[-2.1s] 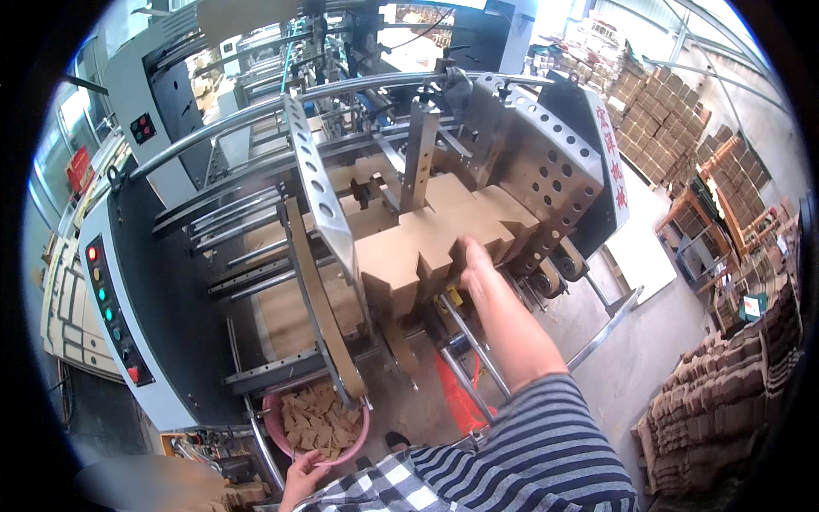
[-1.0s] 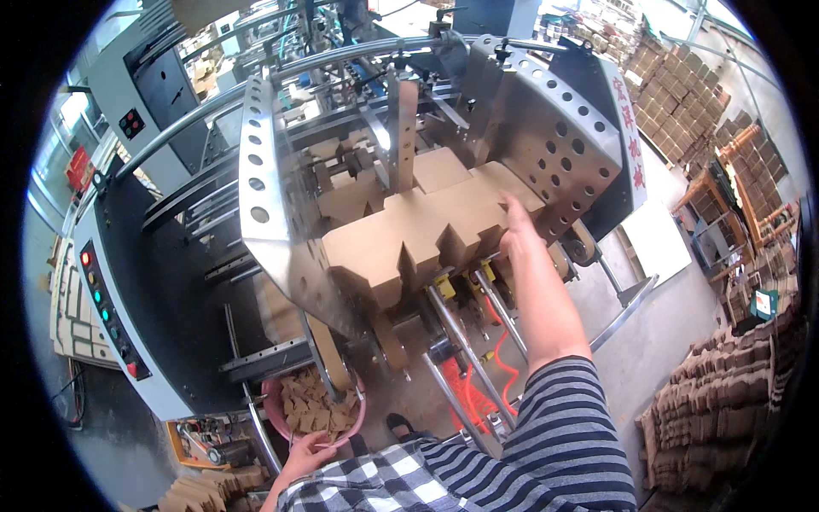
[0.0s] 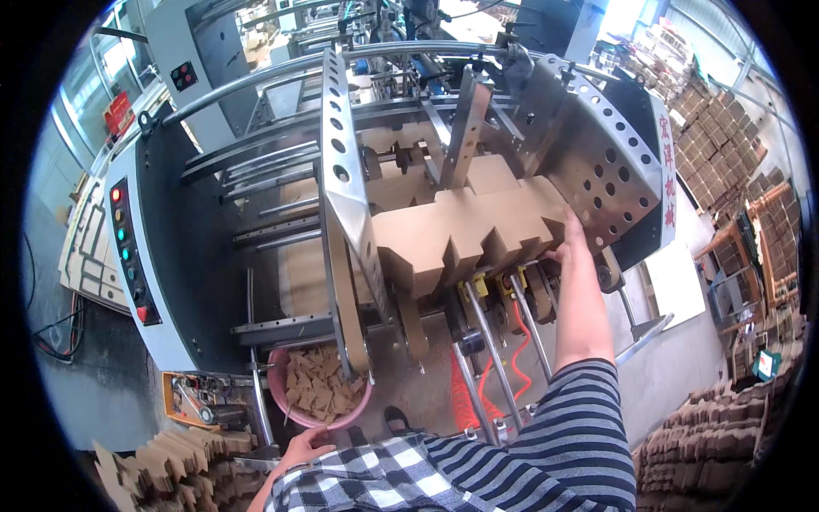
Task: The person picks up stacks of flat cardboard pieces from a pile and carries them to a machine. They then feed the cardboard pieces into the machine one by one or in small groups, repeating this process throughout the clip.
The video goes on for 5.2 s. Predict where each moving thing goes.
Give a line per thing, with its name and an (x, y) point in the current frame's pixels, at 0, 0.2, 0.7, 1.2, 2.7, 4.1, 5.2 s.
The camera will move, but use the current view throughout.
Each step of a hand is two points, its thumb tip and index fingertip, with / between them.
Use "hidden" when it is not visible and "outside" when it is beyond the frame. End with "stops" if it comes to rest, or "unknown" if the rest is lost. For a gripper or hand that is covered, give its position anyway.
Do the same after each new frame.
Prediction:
left hand: (335, 450)/(325, 429) (335, 454)/(323, 431) (325, 458)/(312, 432) outside unknown
right hand: (567, 203)/(552, 213) (561, 213)/(567, 217) (452, 254)/(458, 256) (153, 407)/(157, 393) (94, 405)/(86, 385) (112, 411)/(99, 388) (207, 343)/(205, 285)

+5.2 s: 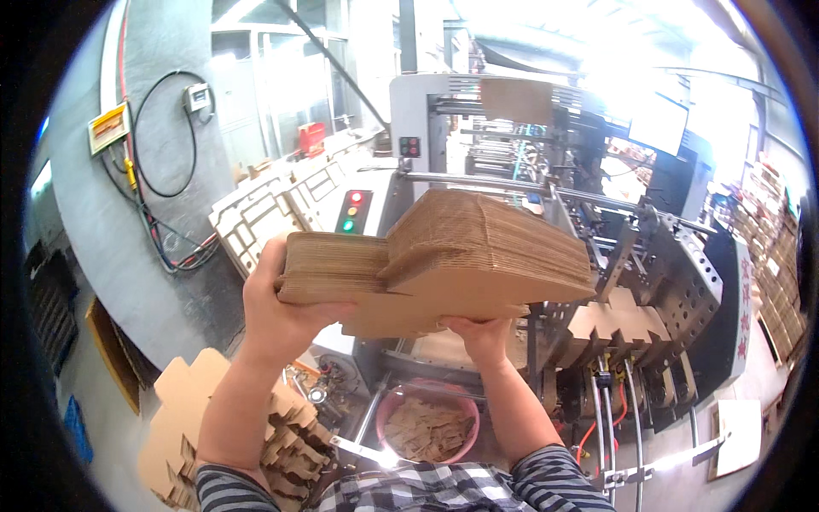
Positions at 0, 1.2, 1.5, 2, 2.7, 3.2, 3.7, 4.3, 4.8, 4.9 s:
stack of flat brown cardboard blanks: (435, 271) (685, 252) (655, 279) (616, 314) (614, 313) (607, 320) (611, 318) (607, 323) (615, 307) (615, 307)
left hand: (352, 305)/(314, 246) (480, 236)/(472, 184) (466, 338)/(475, 292) (392, 398)/(396, 376) (398, 417)/(402, 401) (401, 424)/(406, 408) (416, 430)/(420, 413) (406, 444)/(409, 426) (396, 445)/(397, 425) (386, 453)/(387, 427)
right hand: (441, 320)/(464, 285) (727, 281)/(721, 278) (690, 295)/(688, 298) (635, 329)/(633, 342) (624, 331)/(623, 348) (642, 330)/(641, 349) (671, 330)/(668, 351) (665, 335)/(663, 352) (620, 356)/(623, 360) (622, 329)/(624, 333)

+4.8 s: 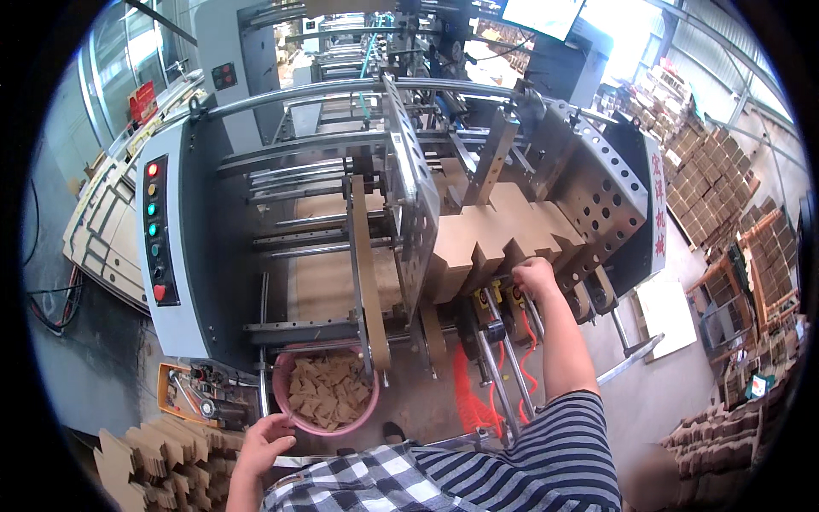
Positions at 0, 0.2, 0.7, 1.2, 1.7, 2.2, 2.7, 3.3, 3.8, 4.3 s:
stack of flat brown cardboard blanks: (128, 467) (128, 467) (128, 467) (148, 484) (147, 486) (144, 488) (128, 491) (127, 497) (132, 493) (129, 482)
left hand: (294, 446)/(286, 420) (287, 464)/(273, 433) unknown
right hand: (513, 267)/(517, 270) (509, 243)/(513, 246) (138, 385)/(145, 370) (132, 389)/(142, 380) (127, 389)/(131, 381) (125, 386)/(135, 382) (119, 381)/(121, 368) (119, 391)/(99, 353) (131, 388)/(106, 352) (131, 391)/(113, 363)

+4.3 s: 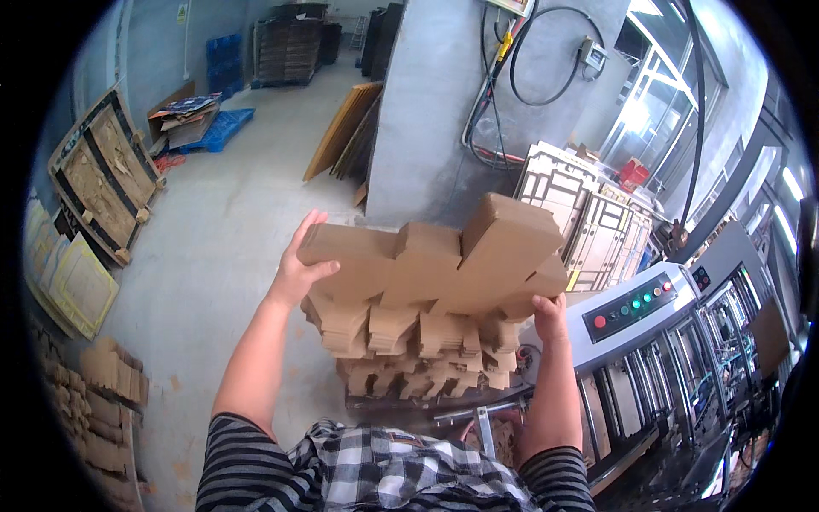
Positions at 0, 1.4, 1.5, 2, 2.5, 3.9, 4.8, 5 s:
stack of flat brown cardboard blanks: (435, 269) (586, 290) (613, 310) (663, 391) (673, 413) outside outside outside
left hand: (340, 271)/(315, 214) (535, 301)/(537, 237) (565, 305)/(568, 209) (621, 319)/(624, 281) (639, 358)/(657, 304) (602, 456)/(620, 436) (548, 451)/(566, 438) (544, 452)/(563, 438)
right hand: (536, 302)/(543, 273) (590, 345)/(597, 324) (603, 364)/(620, 346) (656, 428)/(683, 411) (656, 457)/(676, 447) outside outside outside

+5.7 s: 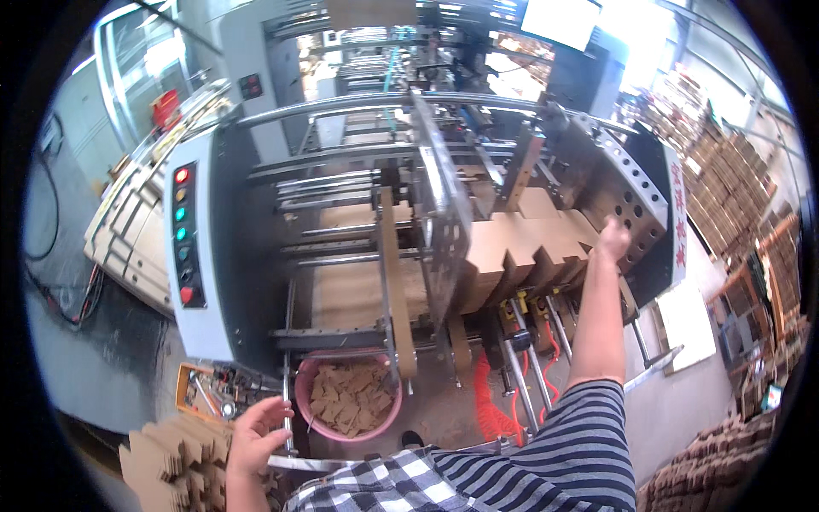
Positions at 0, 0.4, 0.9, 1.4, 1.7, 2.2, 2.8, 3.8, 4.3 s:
stack of flat brown cardboard blanks: (160, 461) (160, 461) (176, 477) (176, 467) (166, 468) (164, 473) (163, 468) (119, 406) (164, 309)
left hand: (289, 438)/(279, 401) outside/(202, 490) outside outside outside unknown
right hand: (607, 222)/(609, 226) (211, 299)/(203, 283) (168, 383)/(186, 371) (170, 380)/(185, 370) (163, 376)/(172, 366) (184, 384)/(175, 363) (197, 381)/(172, 352) (182, 402)/(169, 376) (218, 377)/(209, 318)

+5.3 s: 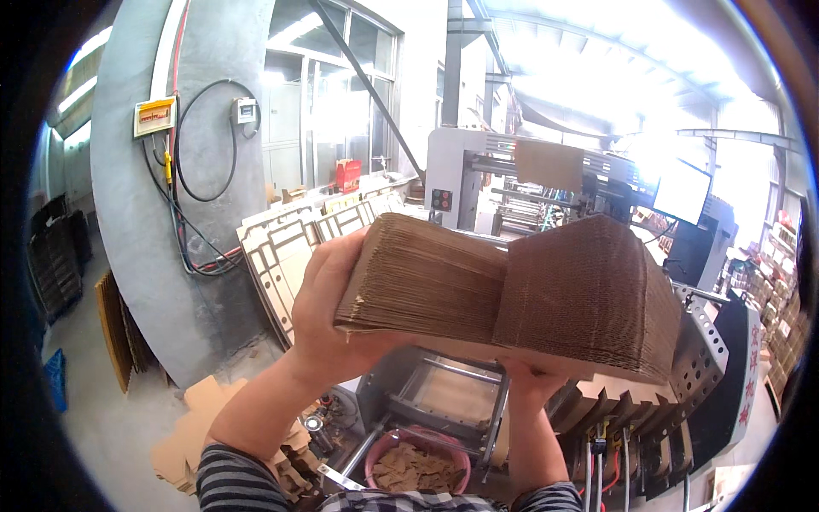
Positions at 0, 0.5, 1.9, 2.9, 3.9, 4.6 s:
stack of flat brown cardboard blanks: (505, 294) (515, 301) (460, 350) (687, 326) (621, 379) (625, 379)
left hand: (419, 323)/(371, 236) (423, 324)/(394, 234) (381, 342)/(386, 292) (514, 367)/(526, 326) (396, 475)/(401, 464) (375, 484)/(378, 471)
right hand: (505, 348)/(546, 321) (504, 366)/(541, 342) (488, 396)/(510, 369) (727, 355)/(720, 353) (640, 385)/(634, 398) (666, 382)/(664, 387)

